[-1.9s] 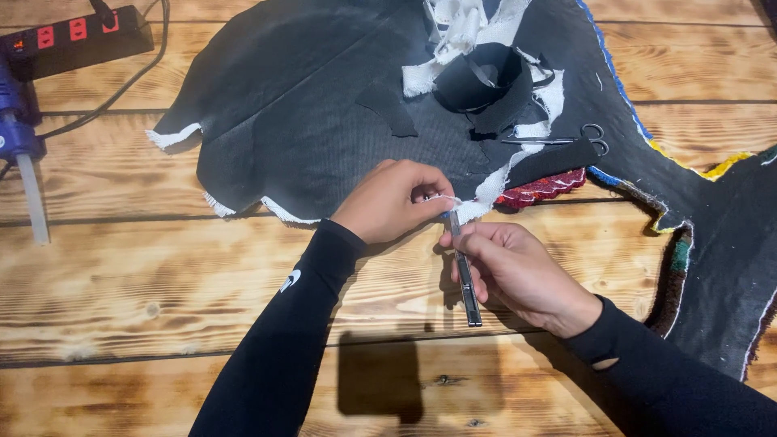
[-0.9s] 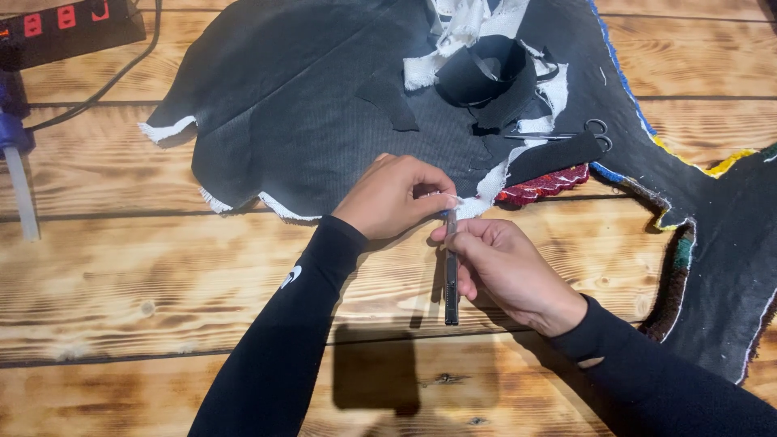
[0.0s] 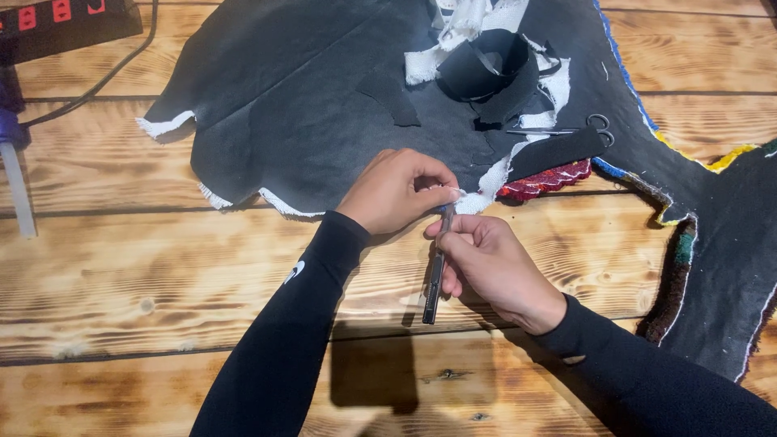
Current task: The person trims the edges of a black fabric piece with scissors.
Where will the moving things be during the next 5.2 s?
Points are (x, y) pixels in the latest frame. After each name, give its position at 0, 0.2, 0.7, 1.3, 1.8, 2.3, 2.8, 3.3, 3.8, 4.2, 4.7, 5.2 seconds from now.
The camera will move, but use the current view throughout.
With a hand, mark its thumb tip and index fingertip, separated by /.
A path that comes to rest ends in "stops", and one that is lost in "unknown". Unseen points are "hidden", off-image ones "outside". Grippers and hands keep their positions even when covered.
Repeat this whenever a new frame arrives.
metal utility knife: (437, 266) (438, 266) (435, 265) (436, 267) (441, 266) (442, 262) (438, 260) (438, 258) (437, 258) (445, 256) (450, 254) (437, 253)
right hand: (441, 236)/(426, 238) (440, 238)/(426, 240) (439, 230)/(424, 235) (442, 234)/(427, 240) (455, 234)/(437, 248) (446, 228)/(429, 240) (441, 228)/(426, 235) (444, 223)/(426, 234) (442, 218)/(424, 230) (446, 222)/(425, 230) (452, 224)/(431, 229) (443, 218)/(427, 226)

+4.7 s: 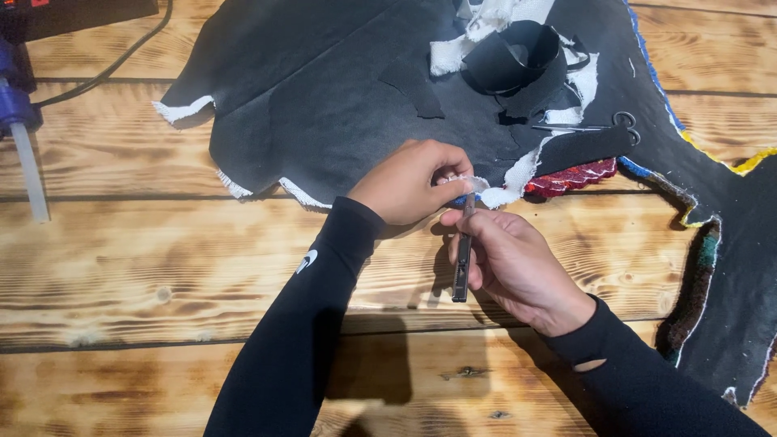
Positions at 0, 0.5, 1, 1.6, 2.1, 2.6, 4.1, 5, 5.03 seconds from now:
metal utility knife: (464, 249) (450, 248) (448, 252) (456, 254) (458, 251) (457, 250) (631, 110) (490, 117) (490, 117)
silver scissors: (592, 129) (592, 129) (592, 129) (592, 129) (592, 129) (592, 129) (592, 129) (622, 146) (623, 147)
left hand: (472, 184)/(467, 182) (474, 184)/(464, 185) (476, 184)/(468, 185) (476, 181)/(467, 183) (478, 185)/(469, 184) (478, 184)/(470, 184) (459, 206)/(460, 190) (474, 178)/(470, 175) (474, 177)/(470, 175)
right hand: (467, 219)/(445, 223) (458, 213)/(440, 220) (455, 217)/(436, 224) (463, 220)/(442, 227) (464, 220)/(444, 221) (463, 216)/(446, 221) (629, 107)/(623, 91) (650, 178)/(640, 130) (650, 180)/(644, 132)

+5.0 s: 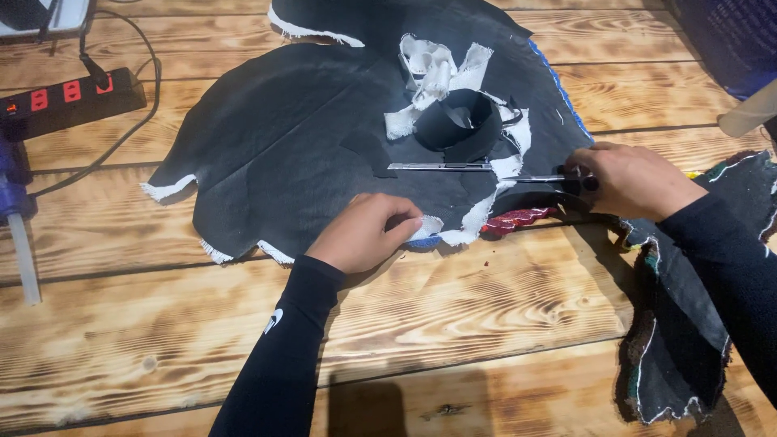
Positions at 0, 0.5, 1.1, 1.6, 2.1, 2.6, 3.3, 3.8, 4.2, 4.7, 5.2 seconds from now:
silver scissors: (554, 180) (560, 175) (503, 236) (501, 234) (496, 233) (494, 232) (498, 232) (492, 229) stops
right hand: (583, 205)/(570, 165) (595, 189)/(570, 173) (530, 270)/(538, 253) (535, 260)/(534, 250) (524, 258)/(530, 244) (525, 254)/(529, 241) (535, 261)/(553, 245) (523, 253)/(541, 237) (521, 254)/(543, 234) (522, 244)/(542, 227) (518, 254)/(536, 233)

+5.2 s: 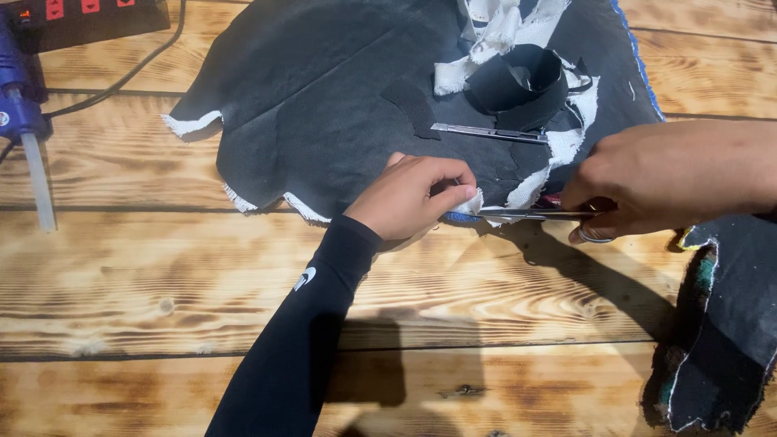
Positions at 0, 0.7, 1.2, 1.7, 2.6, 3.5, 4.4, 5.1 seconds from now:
right hand: (575, 245)/(598, 224) (597, 251)/(645, 238) (577, 251)/(610, 234) (579, 252)/(605, 230) (584, 242)/(585, 226) (572, 250)/(592, 232) (577, 257)/(583, 235) (569, 260)/(597, 243)

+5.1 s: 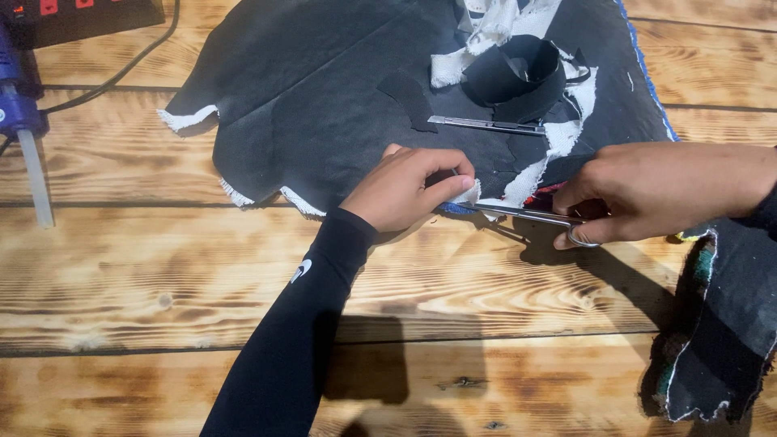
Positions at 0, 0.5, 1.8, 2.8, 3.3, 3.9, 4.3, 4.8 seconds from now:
silver scissors: (528, 215) (527, 222) (527, 216) (523, 261) (489, 287) stops
left hand: (471, 183)/(469, 187) (470, 182)/(470, 189) (456, 185)/(446, 185) (455, 193)/(446, 187) (443, 228)/(447, 218) stops
right hand: (568, 251)/(597, 234) (564, 260)/(569, 235) (571, 255)/(569, 229) (567, 296)/(567, 271) (532, 302)/(501, 273) (470, 228)/(482, 224) (474, 231)/(466, 210) (489, 236)/(471, 220)

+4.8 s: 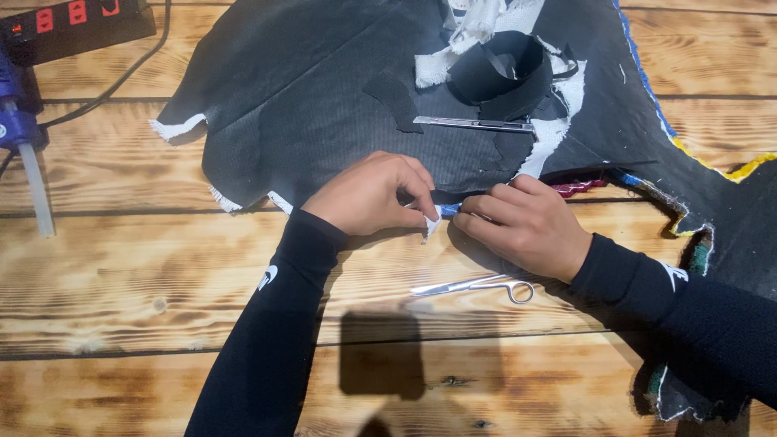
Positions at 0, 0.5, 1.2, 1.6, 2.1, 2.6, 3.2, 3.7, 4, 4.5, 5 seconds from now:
large black fabric piece with colorful edging: (415, 103) (415, 103) (415, 103) (415, 103) (415, 103) (414, 105) (428, 88) (439, 86) (429, 91) (421, 93) (412, 105)
left hand: (428, 224)/(430, 219) (429, 228)/(430, 220) (429, 227)/(429, 221) (433, 235)/(440, 217) (460, 190)/(454, 188) (463, 189)/(459, 179) (478, 175)/(488, 138) (488, 205)/(487, 172) (474, 217)/(458, 188) (479, 221)/(462, 201) (462, 192)/(446, 197)
right hand: (477, 231)/(457, 216) (469, 227)/(463, 212) (463, 226)/(457, 210) (464, 236)/(475, 222) (485, 235)/(472, 214) (487, 212)/(486, 198) (503, 120)/(502, 115) (495, 154)/(493, 144) (512, 175)/(504, 168) (510, 133)/(506, 114) (520, 306)/(511, 286)

